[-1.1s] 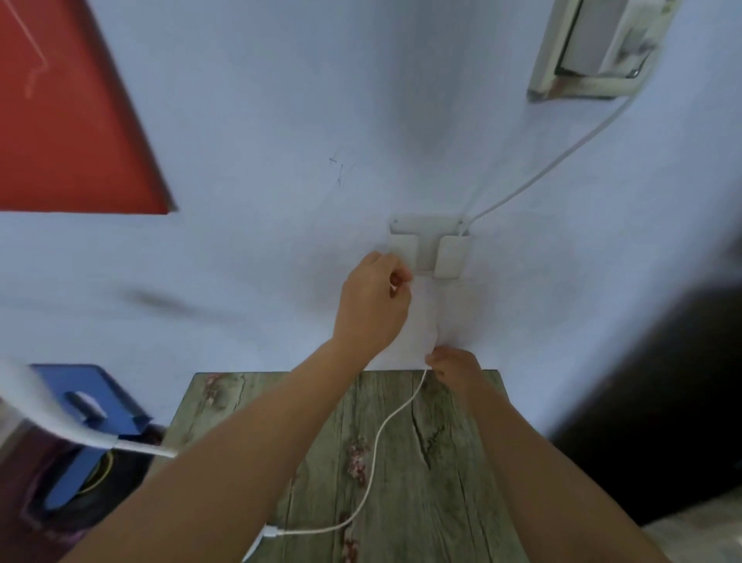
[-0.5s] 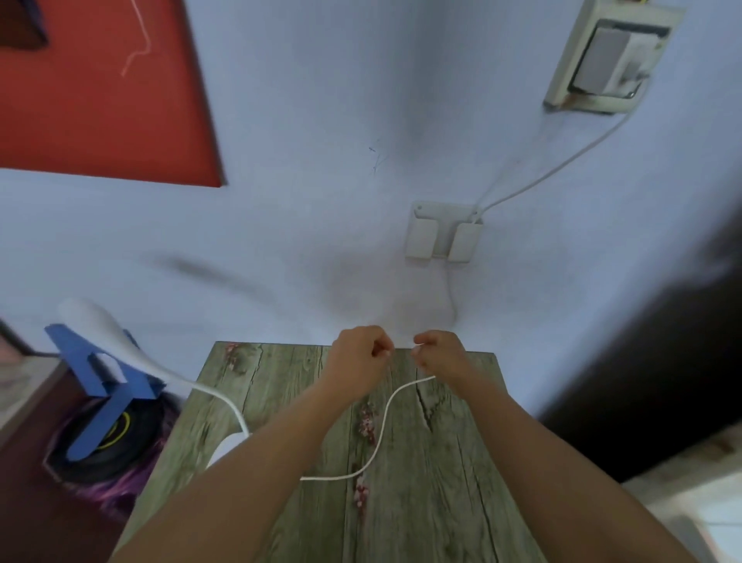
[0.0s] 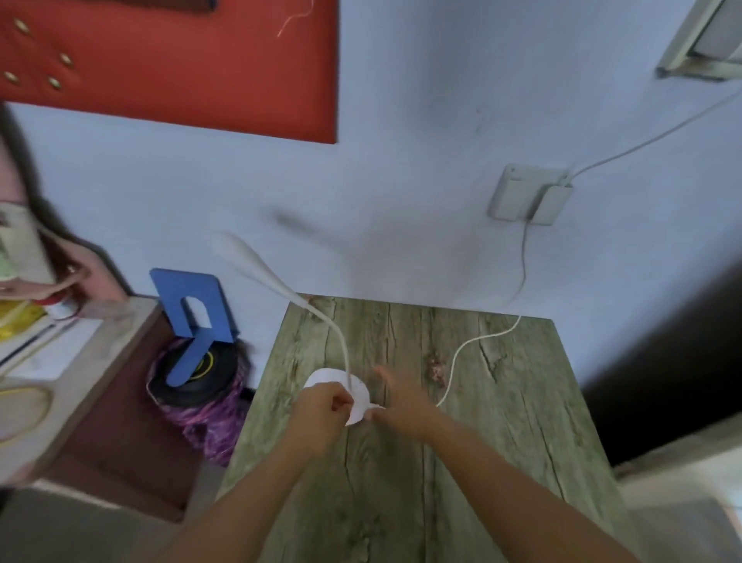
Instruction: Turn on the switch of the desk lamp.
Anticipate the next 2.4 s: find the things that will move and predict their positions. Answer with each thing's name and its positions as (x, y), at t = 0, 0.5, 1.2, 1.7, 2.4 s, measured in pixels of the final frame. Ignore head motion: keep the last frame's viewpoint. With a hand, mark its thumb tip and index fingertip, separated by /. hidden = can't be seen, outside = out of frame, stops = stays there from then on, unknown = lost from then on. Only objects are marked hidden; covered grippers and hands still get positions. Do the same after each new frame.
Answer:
left hand: (344, 403)/(354, 406) (315, 415)/(306, 381) (322, 415)/(305, 377) stops
right hand: (361, 413)/(373, 368) (342, 419)/(354, 376) (348, 422)/(351, 387) stops

